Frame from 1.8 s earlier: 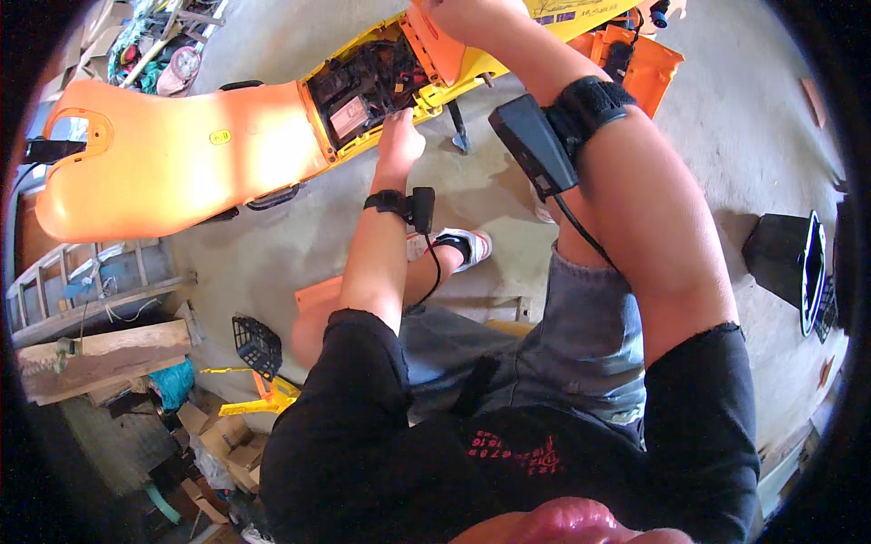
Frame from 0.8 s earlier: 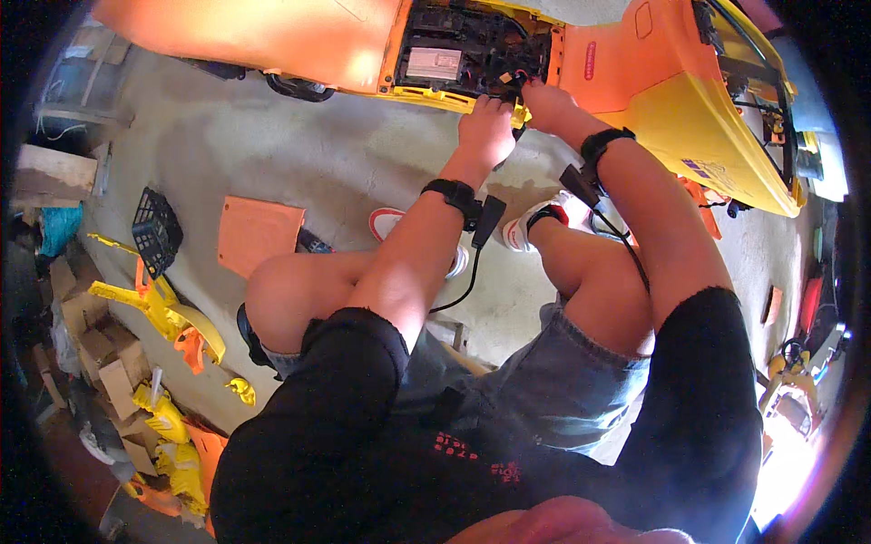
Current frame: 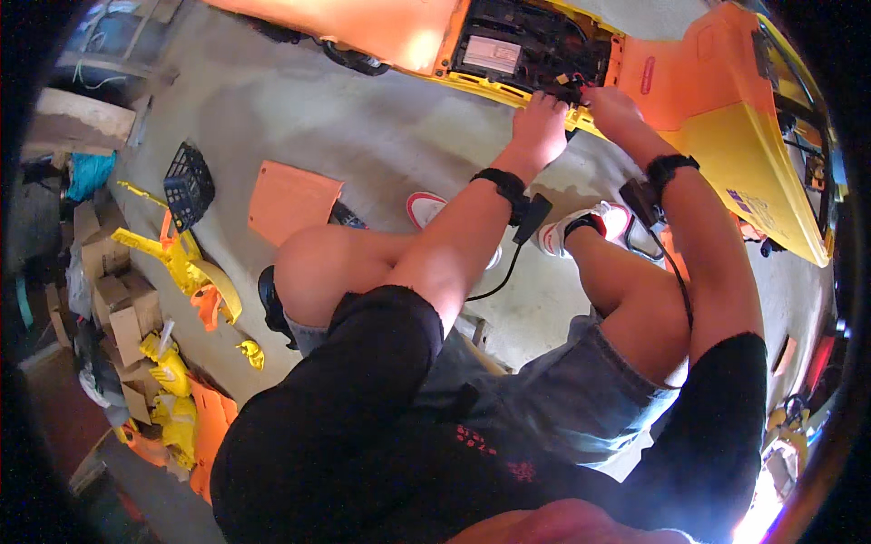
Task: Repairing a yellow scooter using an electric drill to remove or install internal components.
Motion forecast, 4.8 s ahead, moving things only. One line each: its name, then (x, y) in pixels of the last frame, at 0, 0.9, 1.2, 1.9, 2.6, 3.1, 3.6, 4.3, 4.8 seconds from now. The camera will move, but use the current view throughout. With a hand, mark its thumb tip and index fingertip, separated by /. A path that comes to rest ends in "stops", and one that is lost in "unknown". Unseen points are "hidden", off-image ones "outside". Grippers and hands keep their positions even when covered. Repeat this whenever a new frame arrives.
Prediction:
blue and black cordless drill: (347, 218) (347, 218) (347, 218) (347, 218) (347, 218) (347, 218) (347, 218) (347, 218) (364, 229)
small dark screw: hidden (549, 227) (553, 112) (367, 385) hidden hidden hidden hidden (623, 290)
left hand: (557, 123)/(559, 109) (543, 122)/(551, 104) (558, 128)/(570, 118) (304, 436)/(324, 434) (320, 359)/(332, 353) (318, 317)/(327, 310) (312, 365)/(319, 358) (364, 276)/(358, 259) (370, 247)/(356, 239)
right hand: (595, 108)/(588, 101) (540, 227)/(549, 225) (551, 112)/(541, 85) (338, 392)/(318, 370) (498, 253)/(496, 237) (552, 283)/(557, 265) (511, 282)/(515, 274) (537, 246)/(543, 243) (616, 288)/(621, 283)

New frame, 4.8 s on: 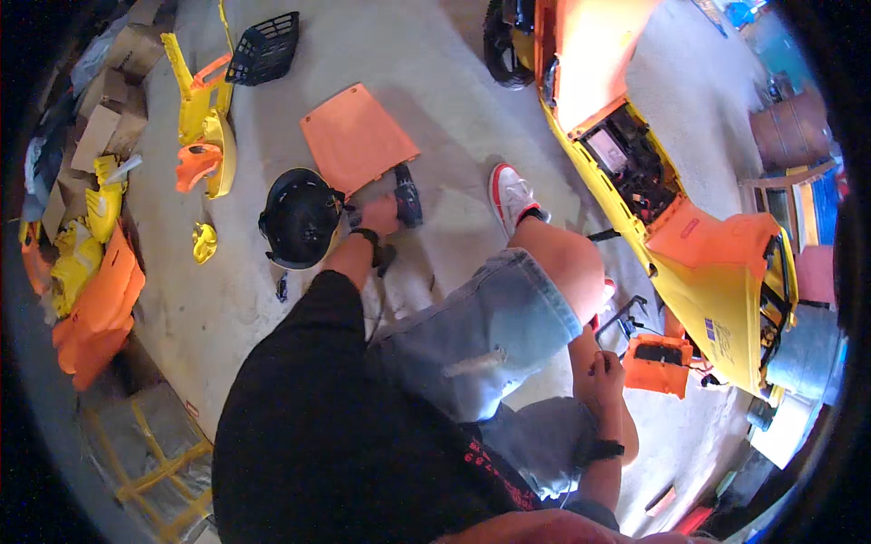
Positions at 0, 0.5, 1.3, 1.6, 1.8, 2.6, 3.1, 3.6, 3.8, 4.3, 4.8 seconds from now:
blue and black cordless drill: (404, 201) (391, 143) (681, 195) (661, 174) (646, 157) (606, 140) (610, 139) (609, 140) (610, 147) (607, 151) (620, 180)
small dark screw: (599, 362) (671, 310) hidden hidden hidden hidden hidden hidden hidden hidden hidden
left hand: (398, 219)/(391, 204) (403, 150)/(420, 162) (698, 192)/(677, 199) (673, 187)/(655, 190) (656, 171)/(640, 172) (621, 138)/(606, 146) (624, 140)/(609, 144) (613, 150)/(601, 151) (611, 158)/(599, 158) (618, 148)/(608, 150) (632, 163)/(610, 161)
right hand: (595, 357)/(598, 357) (664, 289)/(666, 278) (639, 174)/(662, 149) (630, 186)/(639, 162) (613, 172)/(626, 159) (597, 161)/(608, 141) (595, 159)/(604, 139) (587, 156)/(610, 142) (587, 143)/(602, 152) (581, 146)/(586, 142) (573, 161)/(573, 150)

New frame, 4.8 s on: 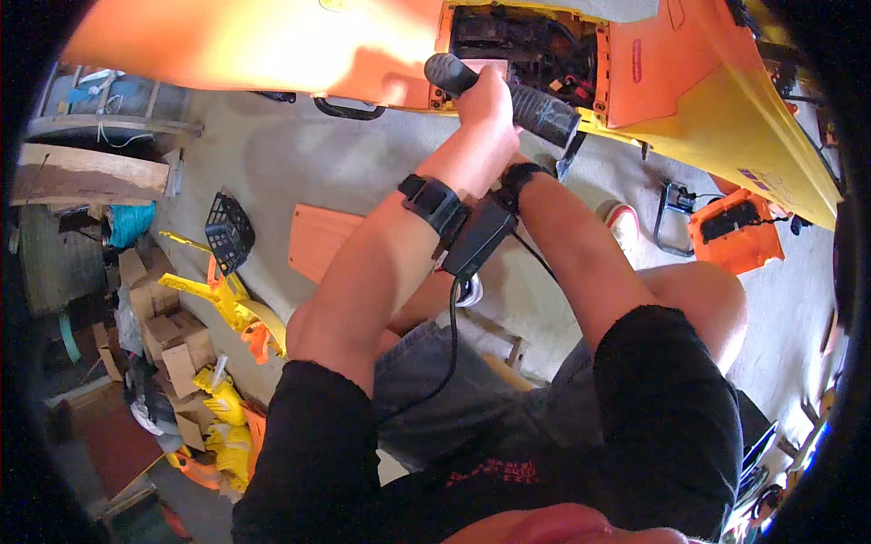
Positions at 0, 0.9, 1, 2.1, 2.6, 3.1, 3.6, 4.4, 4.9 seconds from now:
blue and black cordless drill: (501, 98) (457, 64) (453, 67) (471, 72) (499, 108) (492, 64) (507, 39) (454, 69) (441, 95)
left hand: (492, 66)/(484, 81) (465, 39)/(438, 38) (460, 39)/(433, 38) (478, 55)/(459, 19) (482, 48)/(456, 49) (469, 26)/(444, 20) (489, 3)/(464, 27) (385, 84)/(367, 71) (483, 124)/(483, 125)
right hand: (462, 115)/(455, 101) (465, 109)/(460, 90) (460, 106)/(457, 83) (476, 105)/(467, 73) (489, 90)/(472, 68) (478, 99)/(482, 75) (536, 41)/(528, 34) (468, 66)/(418, 56) (455, 121)/(434, 123)

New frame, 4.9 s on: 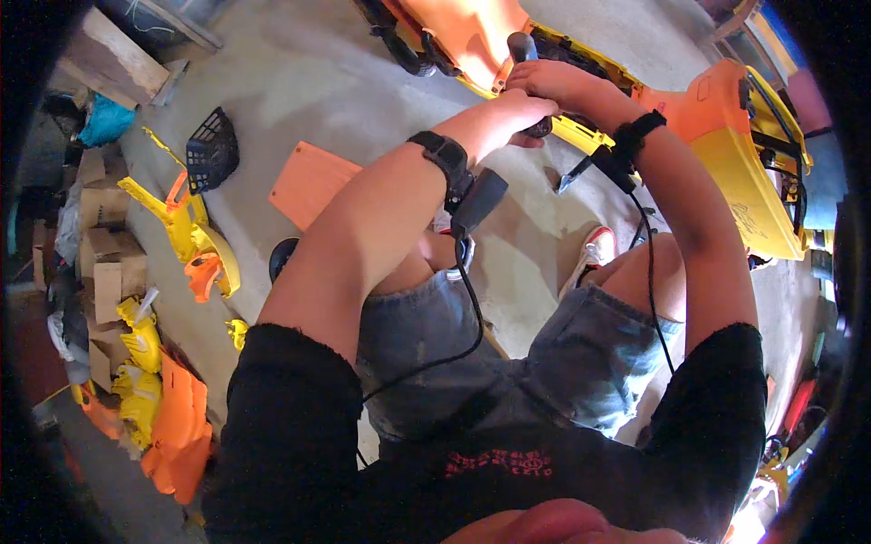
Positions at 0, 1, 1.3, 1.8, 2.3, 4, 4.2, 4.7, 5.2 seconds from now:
blue and black cordless drill: (528, 82) (552, 59) (532, 40) (524, 45) (541, 77) (573, 64) (531, 54) (505, 35) (528, 61)
left hand: (553, 112)/(547, 115) (541, 87)/(523, 61) (544, 82)/(529, 76) (523, 75)/(525, 70) (542, 74)/(519, 79) (551, 82)/(540, 65) (519, 81)/(509, 73) (494, 54)/(478, 26) (498, 61)/(500, 49)
right hand: (528, 104)/(511, 99) (559, 69)/(539, 63) (533, 47)/(520, 33) (527, 66)/(528, 56) (562, 61)/(535, 51) (557, 66)/(557, 49) (537, 70)/(546, 55) (534, 77)/(524, 61) (558, 71)/(530, 44)

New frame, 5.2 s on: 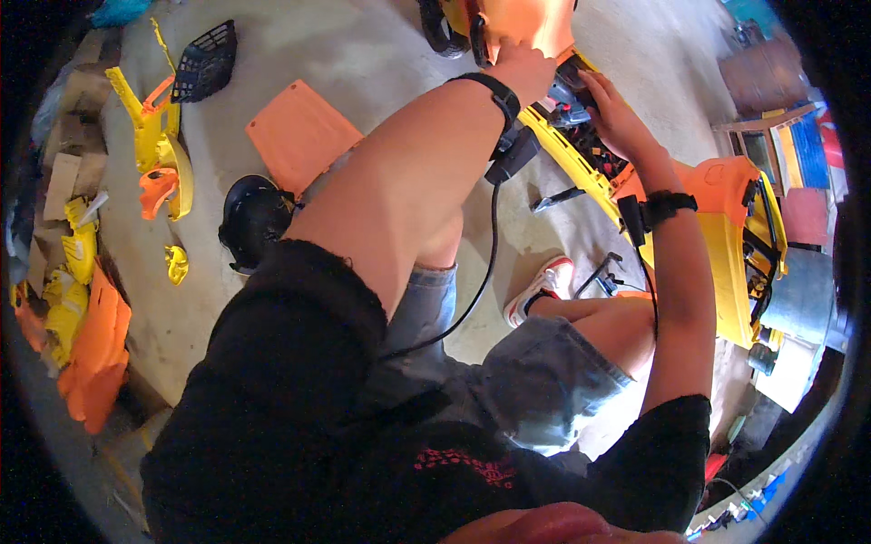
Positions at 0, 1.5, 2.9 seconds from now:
blue and black cordless drill: (569, 84) (579, 81) (565, 113)
left hand: (540, 73)/(546, 63) (532, 82)/(533, 78) (520, 76)/(511, 82)
right hand: (594, 106)/(580, 71) (578, 80)/(581, 62) (591, 106)/(579, 92)

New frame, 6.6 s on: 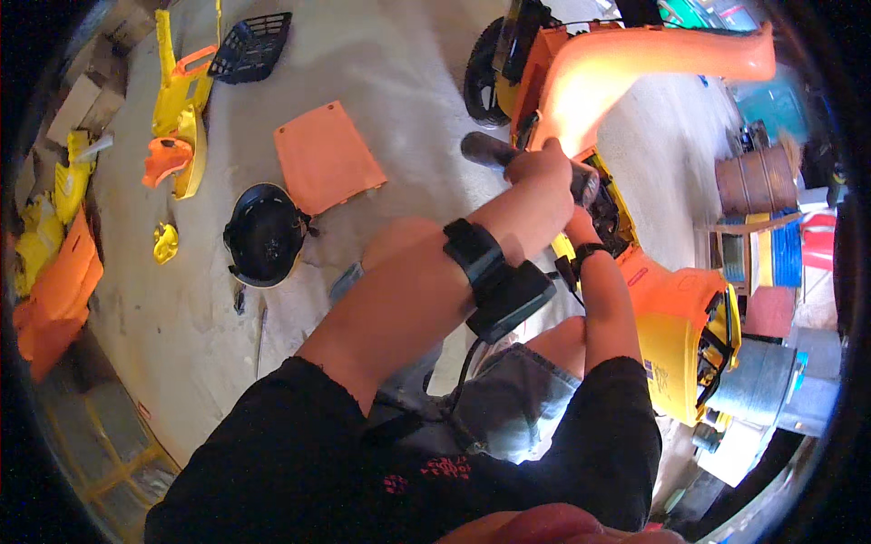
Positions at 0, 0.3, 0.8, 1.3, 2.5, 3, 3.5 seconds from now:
blue and black cordless drill: (524, 163) (515, 153) (489, 135) (514, 155) (503, 151) (524, 141) (499, 138)
left hand: (560, 145)/(537, 156) (541, 138)/(532, 146) (537, 135)/(517, 128) (535, 135)/(529, 142) (541, 148)/(522, 134) (560, 179)/(549, 156) (517, 195)/(522, 168)
right hand: (554, 211)/(561, 211) (570, 222)/(571, 224) (562, 211)/(564, 212) (563, 217)/(567, 219) (556, 216)/(559, 214) (492, 207)/(499, 211) (355, 206)/(353, 202)

